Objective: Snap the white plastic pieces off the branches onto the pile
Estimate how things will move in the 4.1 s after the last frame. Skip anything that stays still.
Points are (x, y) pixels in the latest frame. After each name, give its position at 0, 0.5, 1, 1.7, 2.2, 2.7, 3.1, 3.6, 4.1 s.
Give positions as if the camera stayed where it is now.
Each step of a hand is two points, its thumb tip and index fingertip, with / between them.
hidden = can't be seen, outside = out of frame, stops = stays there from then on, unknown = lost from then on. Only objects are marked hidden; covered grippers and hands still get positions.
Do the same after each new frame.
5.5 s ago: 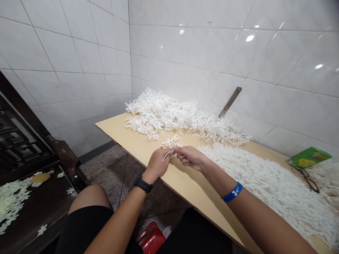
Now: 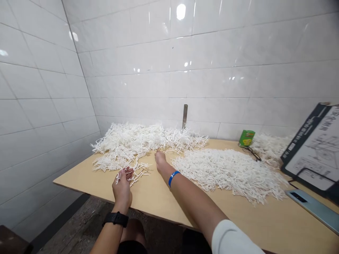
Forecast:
small bunch of white plastic branches: (129, 173) (136, 172) (149, 105) hidden hidden hidden hidden hidden hidden
left hand: (125, 169)/(128, 169) (136, 168)/(138, 169) (164, 94)/(165, 83) (152, 148)/(157, 138) (171, 123)/(171, 119) (183, 153)/(189, 146) (196, 176)/(190, 163) (222, 171)/(219, 160) (222, 147)/(222, 146)

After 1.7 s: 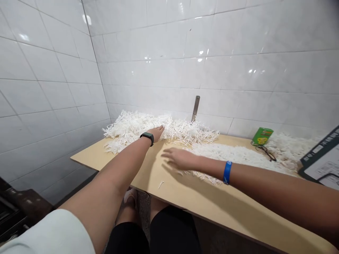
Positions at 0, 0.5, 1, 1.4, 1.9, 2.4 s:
left hand: (160, 137)/(166, 128) (181, 114)/(181, 110) (192, 144)/(199, 138) (203, 169)/(198, 155) (232, 166)/(229, 155) (234, 142)/(234, 142)
right hand: (170, 164)/(164, 161) (176, 173)/(174, 175) (235, 241)/(211, 227) (255, 242)/(223, 232) (255, 244)/(235, 233) (254, 242)/(232, 233)

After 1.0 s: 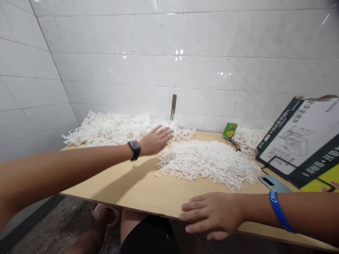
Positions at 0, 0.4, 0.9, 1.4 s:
left hand: (168, 144)/(175, 137) (181, 168)/(175, 155) (206, 161)/(204, 151) (207, 138)/(207, 138)
right hand: (209, 237)/(187, 229) (226, 232)/(199, 230) (226, 233)/(211, 227) (225, 233)/(207, 228)

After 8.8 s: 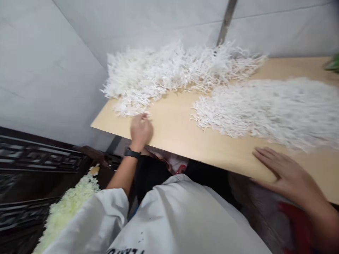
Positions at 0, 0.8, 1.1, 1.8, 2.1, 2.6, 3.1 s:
tangled clump of white plastic branches: (132, 106) (130, 90) (118, 61) (177, 121) (173, 117) (174, 121) (174, 121)
left hand: (148, 122)/(150, 118) (115, 84)/(115, 82) (78, 5)/(78, 1) (160, 120)/(162, 116) (162, 120)/(164, 117) stops

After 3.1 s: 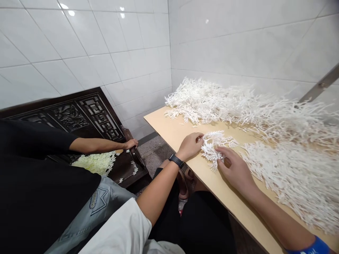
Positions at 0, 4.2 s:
left hand: (203, 140)/(206, 139) (221, 150)/(223, 156)
right hand: (219, 159)/(214, 151) (219, 164)/(221, 171)

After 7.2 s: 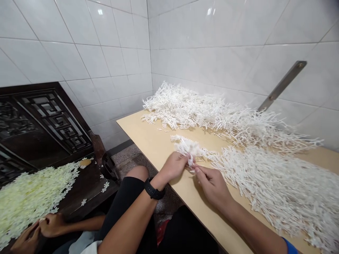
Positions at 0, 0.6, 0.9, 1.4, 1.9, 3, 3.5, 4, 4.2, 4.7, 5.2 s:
tangled clump of white plastic branches: (191, 149) (186, 148) (189, 149) (192, 148) (187, 141) (183, 140) (179, 137) (179, 140) (179, 140) (173, 146) (176, 147)
left hand: (191, 151)/(192, 165) (199, 158)/(202, 167) (200, 163)/(205, 171) (195, 153)/(193, 166) (186, 146)/(190, 151) (181, 144)/(183, 143) (174, 143)/(177, 144) (159, 141)/(181, 154) (172, 142)/(186, 147) (182, 156)/(185, 155) (184, 156)/(186, 157)
right hand: (195, 170)/(203, 187) (200, 162)/(197, 159) (201, 162)/(202, 174) (196, 163)/(201, 177) (216, 163)/(207, 159) (200, 168)/(192, 158) (213, 159)/(216, 145) (191, 167)/(190, 150) (190, 168)/(189, 155) (195, 171)/(185, 168) (189, 168)/(191, 163)

